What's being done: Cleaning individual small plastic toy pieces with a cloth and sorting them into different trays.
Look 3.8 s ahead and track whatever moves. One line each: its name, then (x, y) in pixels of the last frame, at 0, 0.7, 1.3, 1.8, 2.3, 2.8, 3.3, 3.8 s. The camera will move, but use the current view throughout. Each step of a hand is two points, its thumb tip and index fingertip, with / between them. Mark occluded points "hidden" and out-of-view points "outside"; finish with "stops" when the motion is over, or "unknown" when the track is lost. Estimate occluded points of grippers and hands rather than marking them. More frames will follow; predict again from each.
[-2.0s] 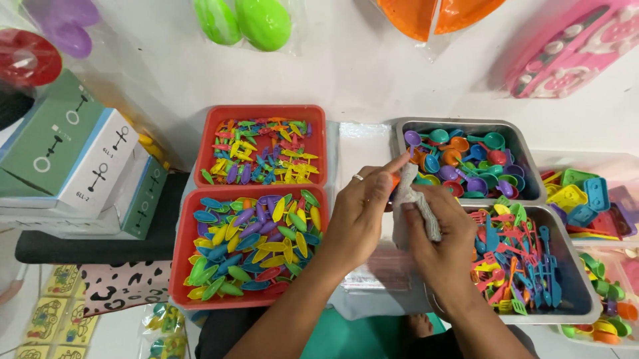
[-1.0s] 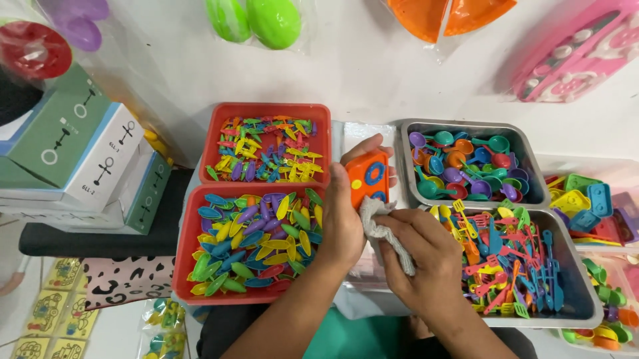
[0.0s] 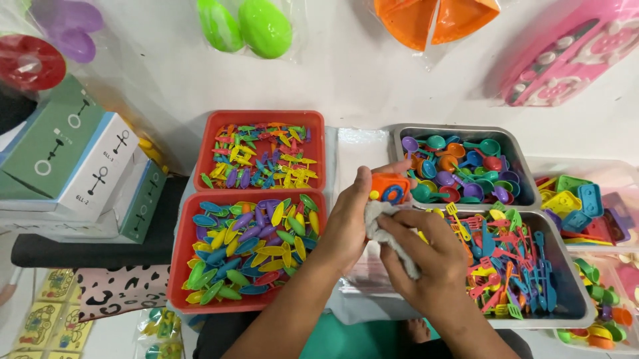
grey cleaning cloth: (383, 225) (379, 208) (392, 192) (375, 202) (364, 208) (435, 176) (369, 205) (367, 210)
orange toy stove: (388, 189) (389, 180) (378, 176) (370, 173) (356, 172) (347, 190) (350, 171) (340, 166)
left hand: (357, 167)/(406, 163) (344, 174)/(408, 158) (387, 190)/(401, 214) (346, 160)/(391, 156) (300, 168)/(362, 150) (332, 161)/(341, 149) (331, 173)/(355, 153) (335, 156)/(333, 132)
right hand: (386, 246)/(383, 220) (374, 253)/(373, 226) (398, 235)/(392, 193) (377, 240)/(369, 205) (359, 259)/(352, 222) (464, 193)/(466, 154) (376, 248)/(365, 205) (396, 249)/(374, 219)

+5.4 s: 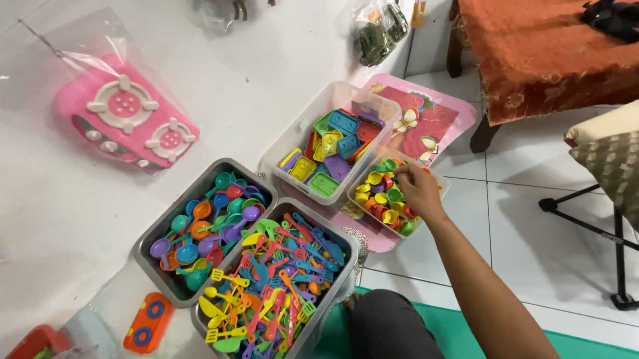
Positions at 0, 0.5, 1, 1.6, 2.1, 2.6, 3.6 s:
small green toy cup: hidden hidden (277, 257) outside outside outside outside
right hand: (399, 176)/(394, 173) (401, 174)/(406, 174) (282, 282)/(271, 238) outside outside outside outside

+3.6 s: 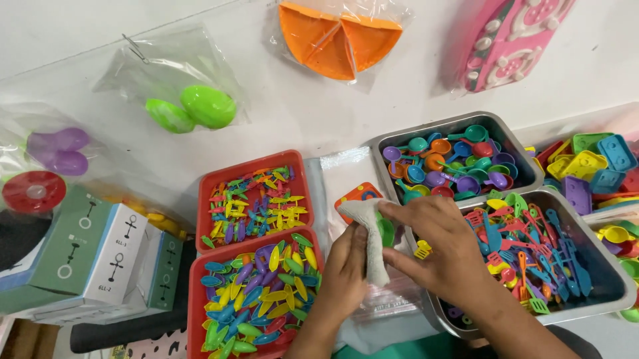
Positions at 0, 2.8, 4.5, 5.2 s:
grey cleaning cloth: (368, 231) (352, 217) (364, 216) (353, 215)
small green toy cup: (385, 231) (374, 218) (386, 223) (382, 231)
left hand: (362, 228)/(385, 233) (360, 234)/(367, 225) (373, 228)/(371, 220) (368, 235)/(361, 212)
right hand: (383, 254)/(382, 206) (458, 235)/(470, 215) (493, 287)/(489, 270) (384, 253)/(374, 217)

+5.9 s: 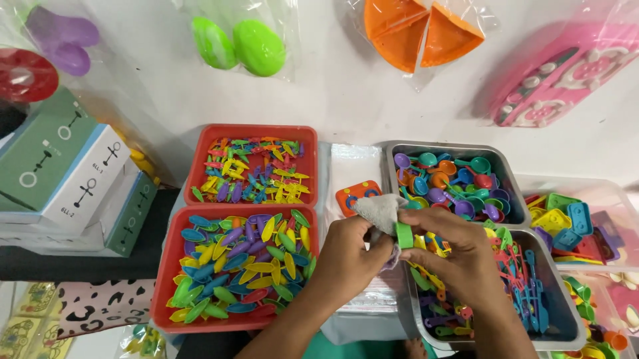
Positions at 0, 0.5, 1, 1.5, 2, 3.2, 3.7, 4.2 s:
small green toy cup: (404, 235) (406, 229) (409, 233) (404, 235) (410, 244) (400, 227) (428, 221) (397, 236)
left hand: (388, 242)/(389, 243) (388, 238)/(392, 226) (390, 236)/(388, 216) (384, 238)/(392, 221) (395, 238)/(388, 201) (387, 235)/(386, 214) (386, 228)/(383, 203) (383, 244)/(386, 216)
right hand: (399, 261)/(400, 219) (398, 254)/(400, 213) (425, 222)/(400, 230) (412, 225)/(388, 235) (413, 229)/(385, 227) (399, 245)/(399, 212) (431, 239)/(437, 206) (403, 235)/(385, 228)

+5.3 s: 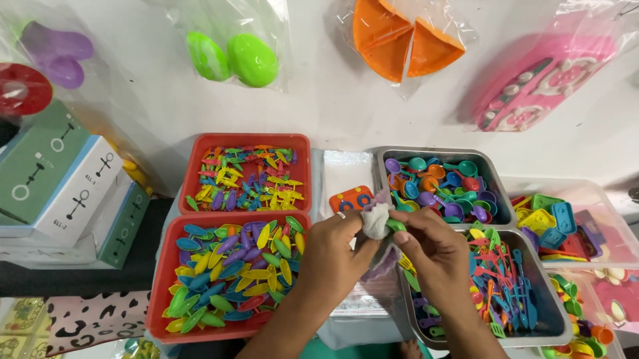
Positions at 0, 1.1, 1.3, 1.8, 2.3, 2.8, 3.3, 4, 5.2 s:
grey cleaning cloth: (376, 223) (383, 219) (380, 220) (377, 226) (372, 217) (369, 236) (380, 227) (344, 197) (293, 182)
small green toy cup: (395, 225) (400, 217) (397, 221) (396, 228) (417, 208) (393, 232) (399, 224) (439, 203) (355, 228)
left hand: (376, 240)/(369, 231) (372, 244)/(382, 230) (375, 237)/(377, 221) (377, 238)/(370, 224) (356, 215)/(375, 207) (377, 220)/(386, 236) (386, 224)/(388, 245) (333, 191)/(346, 210) (265, 161)/(280, 163)
right hand: (396, 235)/(390, 215) (404, 234)/(401, 212) (398, 238)/(397, 214) (395, 243)/(392, 223) (420, 224)/(426, 198) (382, 244)/(394, 218) (389, 244)/(406, 212) (421, 215)/(455, 180) (454, 206)/(456, 189)

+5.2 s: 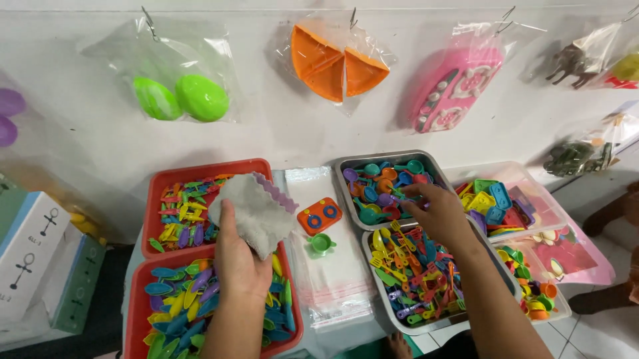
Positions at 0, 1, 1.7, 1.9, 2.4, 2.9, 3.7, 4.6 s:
grey cleaning cloth: (255, 211) (317, 222) (330, 228) (320, 221) (332, 230) (346, 230) (373, 252) (365, 248)
orange toy ladle: (384, 185) (350, 219) (342, 221) (359, 211) (378, 213) (405, 196) (433, 198) (434, 200)
left hand: (224, 196)/(239, 195) (318, 225)/(329, 221) (339, 231)/(336, 234) (302, 225)/(313, 236) (325, 237)/(329, 229) (353, 241)/(325, 191) (373, 249)/(365, 239) (361, 257)/(353, 233)
right hand: (405, 206)/(404, 191) (367, 212)/(346, 196) (357, 241)/(353, 234) (375, 229)/(371, 218) (391, 225)/(381, 236) (367, 244)/(391, 222) (382, 231)/(412, 222) (385, 233)/(416, 229)

